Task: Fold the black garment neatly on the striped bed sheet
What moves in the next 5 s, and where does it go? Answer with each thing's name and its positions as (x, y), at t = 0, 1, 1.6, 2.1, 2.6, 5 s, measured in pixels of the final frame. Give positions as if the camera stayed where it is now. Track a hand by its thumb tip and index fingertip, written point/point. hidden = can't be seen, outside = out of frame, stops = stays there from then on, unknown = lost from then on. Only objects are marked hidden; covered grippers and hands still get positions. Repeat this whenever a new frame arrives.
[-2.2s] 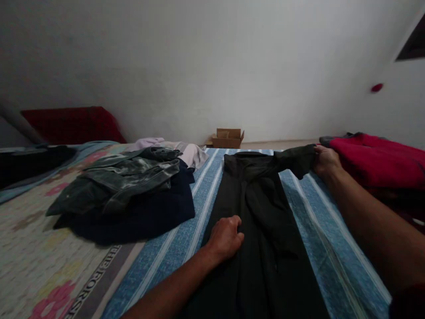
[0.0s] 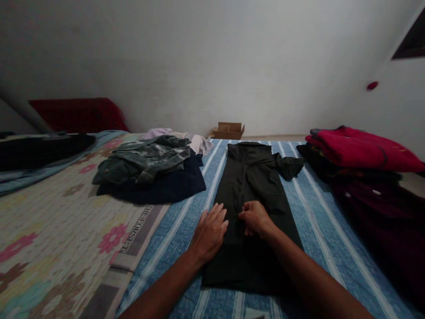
left hand: (225, 223)/(228, 212) (237, 234)/(240, 215) (233, 194)/(234, 187) (237, 191)/(234, 183) (241, 184)/(238, 174) (248, 180)/(240, 175)
right hand: (239, 220)/(240, 218) (239, 197)/(240, 200) (239, 187)/(240, 192) (238, 175)/(241, 180) (242, 169)/(245, 174) unknown

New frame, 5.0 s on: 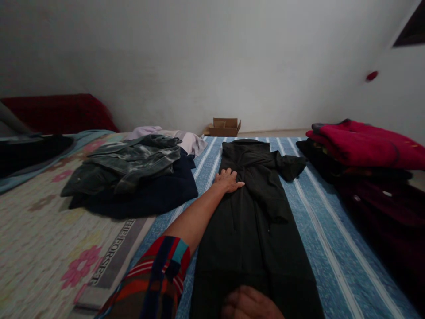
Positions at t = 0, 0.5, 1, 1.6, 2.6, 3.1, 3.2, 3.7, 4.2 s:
black long-sleeved garment: (251, 202) (247, 195) (249, 188) (247, 192) (252, 193) (252, 193) (251, 192) (249, 187) (247, 185)
left hand: (245, 183)/(237, 177) (236, 173)/(232, 174) (231, 171)/(233, 170) (233, 170)/(234, 170) (233, 170)/(233, 168) (235, 171)/(233, 164) (234, 172)/(233, 164) (232, 169)/(232, 162) (231, 168)/(230, 161)

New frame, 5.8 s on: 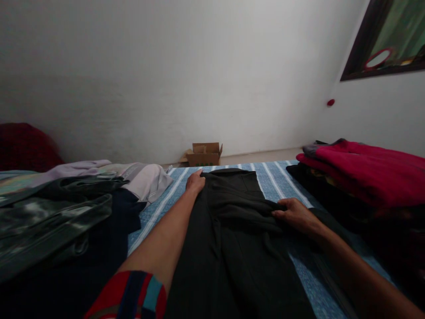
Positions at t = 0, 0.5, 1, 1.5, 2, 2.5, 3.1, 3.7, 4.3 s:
black long-sleeved garment: (232, 246) (232, 246) (232, 248) (233, 249) (233, 250) (230, 246) (229, 248) (227, 251) (230, 259)
left hand: (204, 179)/(204, 170) (202, 176)/(197, 167) (203, 169)/(201, 170) (205, 176)/(202, 171) (205, 182)/(202, 174) (205, 190)/(208, 184) (211, 210)/(215, 202) (209, 195)/(210, 188) (212, 196)/(212, 190)
right hand: (273, 214)/(275, 217) (272, 213)/(273, 216) (272, 212)/(272, 215) (271, 212)/(273, 216) (272, 212)/(271, 214) (271, 216)/(271, 218) (264, 225)/(260, 227) (271, 220)/(269, 225) (280, 214)/(279, 213)

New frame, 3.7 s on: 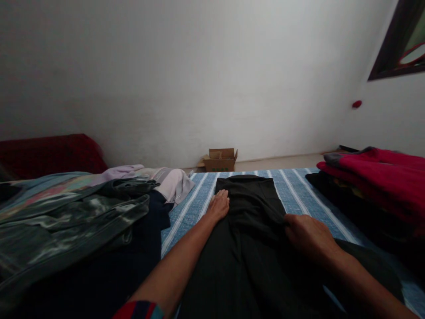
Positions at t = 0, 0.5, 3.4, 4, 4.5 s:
black long-sleeved garment: (247, 253) (250, 260) (246, 287) (248, 280) (253, 287)
left hand: (228, 198)/(228, 191) (231, 199)/(230, 193) (220, 225)/(224, 226) (234, 237)/(241, 238) (235, 237)/(243, 230)
right hand: (291, 227)/(289, 231) (300, 221)/(299, 219) outside/(286, 313) outside (384, 304)/(362, 281)

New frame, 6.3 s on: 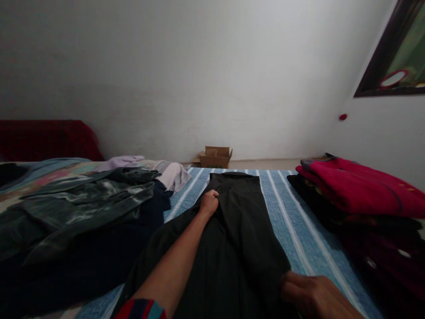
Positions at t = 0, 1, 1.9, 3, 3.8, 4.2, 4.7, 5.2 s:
black long-sleeved garment: (232, 244) (231, 240) (230, 234) (228, 241) (225, 254) (227, 254) (228, 256) (227, 252)
left hand: (216, 199)/(220, 198) (219, 204)/(222, 203) (214, 213)/(215, 211) (220, 213)/(225, 212) (217, 214)/(222, 212) (216, 217)/(221, 215) (218, 218)/(222, 217) (219, 219)/(224, 219)
right hand: (287, 297)/(291, 310) (255, 213)/(256, 218) (234, 184)/(236, 184) (263, 316)/(248, 288) outside outside outside (220, 231)/(221, 210)

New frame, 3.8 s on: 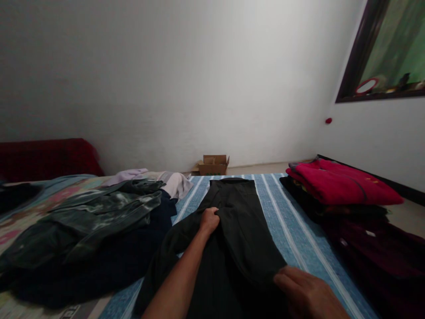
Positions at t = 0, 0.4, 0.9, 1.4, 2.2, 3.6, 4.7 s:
black long-sleeved garment: (227, 246) (229, 246) (231, 251) (229, 245) (231, 243) (231, 239) (231, 236)
left hand: (218, 215)/(223, 213) (218, 217)/(222, 216) (220, 218)/(223, 217) (220, 218)/(225, 218) (226, 223)/(226, 221) (218, 218)/(219, 222) (218, 223)/(221, 222)
right hand: (293, 293)/(279, 297) (285, 306)/(267, 301) (276, 298)/(280, 311) (222, 228)/(222, 211) (241, 210)/(239, 209) (232, 196)/(225, 195) (240, 187)/(243, 186)

